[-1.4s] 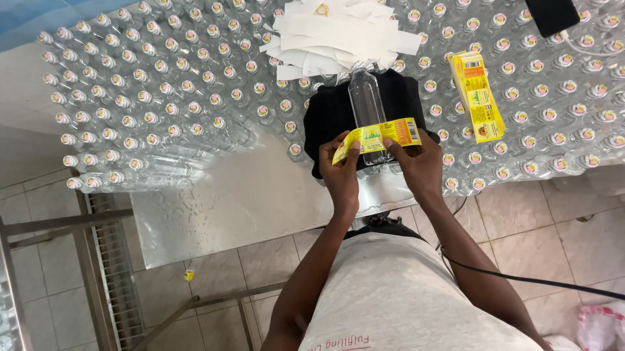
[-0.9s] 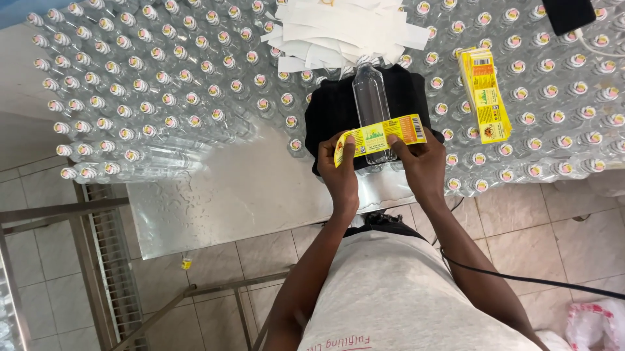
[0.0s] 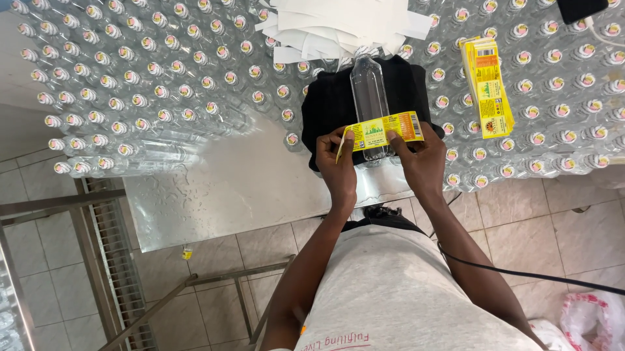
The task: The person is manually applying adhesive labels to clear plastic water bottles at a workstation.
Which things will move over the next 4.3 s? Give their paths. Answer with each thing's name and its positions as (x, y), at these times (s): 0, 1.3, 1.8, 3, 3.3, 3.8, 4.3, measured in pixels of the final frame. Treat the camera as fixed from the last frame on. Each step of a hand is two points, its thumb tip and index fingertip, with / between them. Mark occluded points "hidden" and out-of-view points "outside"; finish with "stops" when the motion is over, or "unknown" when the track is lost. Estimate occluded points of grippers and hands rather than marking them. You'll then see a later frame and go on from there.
clear plastic water bottle: (371, 105) (382, 96) (344, 127) (413, 104) (337, 180) (245, 270) outside
yellow bottle label: (379, 132) (403, 131) (389, 133) (343, 120) (298, 177) (258, 339) outside
left hand: (351, 132)/(339, 143) (342, 129)/(324, 121) (335, 105)/(295, 94) (362, 158)/(342, 137) (314, 181)/(282, 160) (262, 267)/(236, 261) outside
right hand: (390, 137)/(401, 125) (405, 155)/(433, 116) (372, 171)/(395, 125) (372, 128)/(414, 93) (309, 216)/(321, 163) (246, 300)/(207, 280) (258, 261)/(235, 242)

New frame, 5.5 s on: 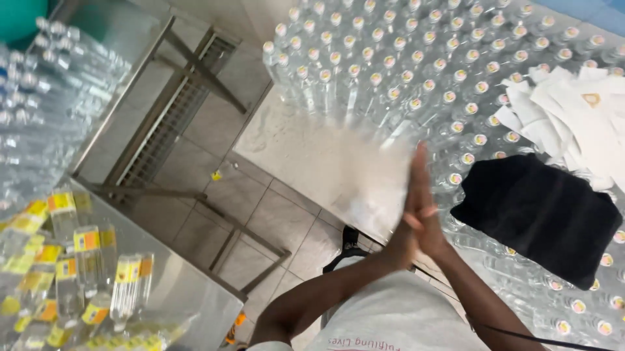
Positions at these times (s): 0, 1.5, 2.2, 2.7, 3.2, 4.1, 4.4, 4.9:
clear plastic water bottle: hidden (523, 207) (597, 241) outside stops
left hand: (415, 261)/(400, 181) (541, 184)/(517, 155) outside/(612, 188) outside outside (620, 235)/outside outside outside
right hand: (431, 201)/(419, 154) (602, 319)/outside outside outside outside outside outside outside

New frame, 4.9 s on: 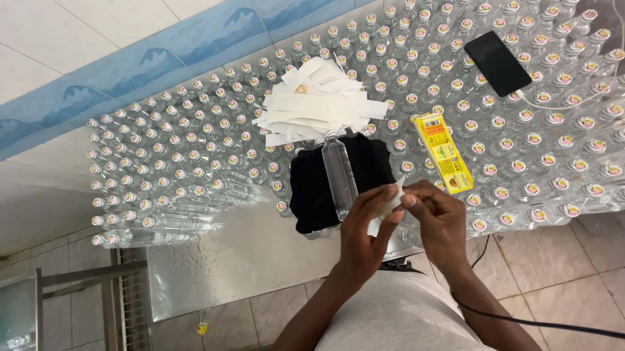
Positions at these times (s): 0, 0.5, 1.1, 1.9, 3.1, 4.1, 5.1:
yellow bottle label: (391, 205) (378, 215) (394, 196) (405, 173) (303, 196) (334, 206) (337, 202)
white label backing strip: hidden hidden (364, 186) (337, 144) hidden hidden hidden
left hand: (400, 212)/(393, 191) (350, 198)/(366, 195) (327, 187)/(348, 180) (328, 137)/(338, 135) (307, 204)/(298, 192) (316, 231)/(302, 214) (331, 207)/(326, 201)
right hand: (407, 196)/(400, 196) (393, 209)/(386, 202) (434, 196)/(425, 182) (450, 192)/(449, 179) (335, 244)/(326, 228) (348, 213)/(353, 209) (347, 205)/(354, 195)

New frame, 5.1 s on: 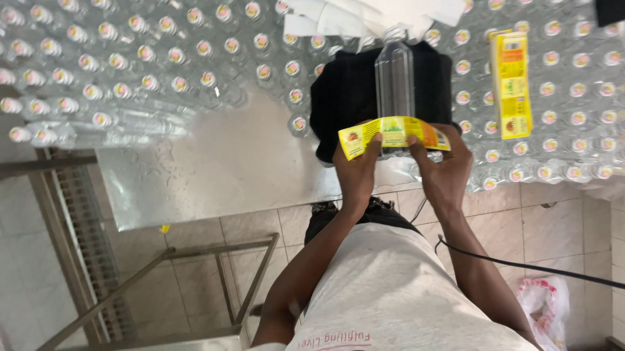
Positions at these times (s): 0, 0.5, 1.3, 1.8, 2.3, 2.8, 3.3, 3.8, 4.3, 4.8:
clear plastic water bottle: (395, 93) (396, 94) (400, 90) (396, 97) (358, 135) (360, 139) (384, 112) (337, 157) (249, 238) (210, 349)
yellow bottle label: (394, 132) (398, 130) (409, 122) (425, 147) (409, 157) (408, 176) (349, 168) (279, 153) (232, 272) (210, 329)
left hand: (382, 136)/(371, 126) (381, 135)/(370, 120) (395, 132)/(376, 116) (363, 145)/(324, 88) (365, 116)/(317, 96) (390, 137)/(342, 101) (409, 178)/(342, 101) (305, 189)/(265, 167) (266, 263)/(235, 230) (217, 323)/(208, 332)
right hand: (408, 138)/(418, 127) (410, 137)/(418, 126) (403, 141)/(431, 127) (428, 175)/(462, 122) (383, 184)/(413, 138) (420, 164)/(394, 145) (374, 154)/(396, 122) (310, 192)/(335, 154) (259, 273)/(229, 246) (227, 273)/(202, 256)

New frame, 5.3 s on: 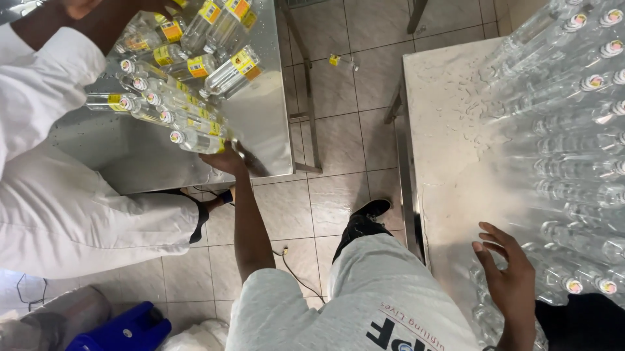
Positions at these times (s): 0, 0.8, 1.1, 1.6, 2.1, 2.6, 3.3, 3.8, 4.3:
clear plastic water bottle: hidden hidden hidden (612, 290) outside outside stops
left hand: (228, 140)/(199, 146) (546, 117)/(537, 66) (545, 107)/(543, 69) outside outside outside outside outside outside
right hand: (475, 246)/(482, 226) (531, 308)/(546, 298) outside outside outside outside outside outside outside

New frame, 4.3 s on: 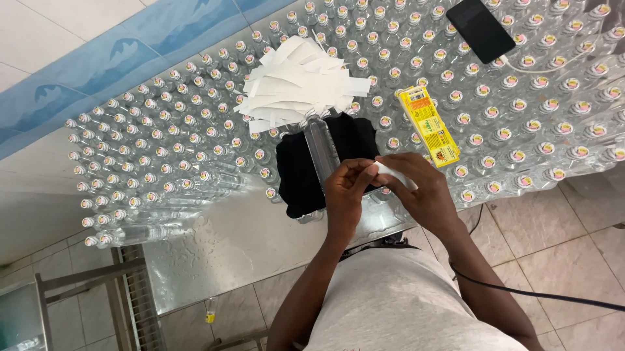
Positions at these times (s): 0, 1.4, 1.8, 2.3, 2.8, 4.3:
yellow bottle label: (393, 174) (366, 169) (355, 186) (349, 173) (343, 161) (427, 154)
left hand: (374, 166)/(374, 163) (322, 170)/(322, 171) (346, 173)/(345, 169) (328, 194)/(341, 172) (354, 212)/(327, 172) (333, 144)/(340, 136)
right hand: (379, 176)/(379, 161) (412, 177)/(406, 181) (392, 173)/(391, 158) (382, 165)/(381, 165) (337, 204)/(343, 193) (457, 155)/(452, 148)

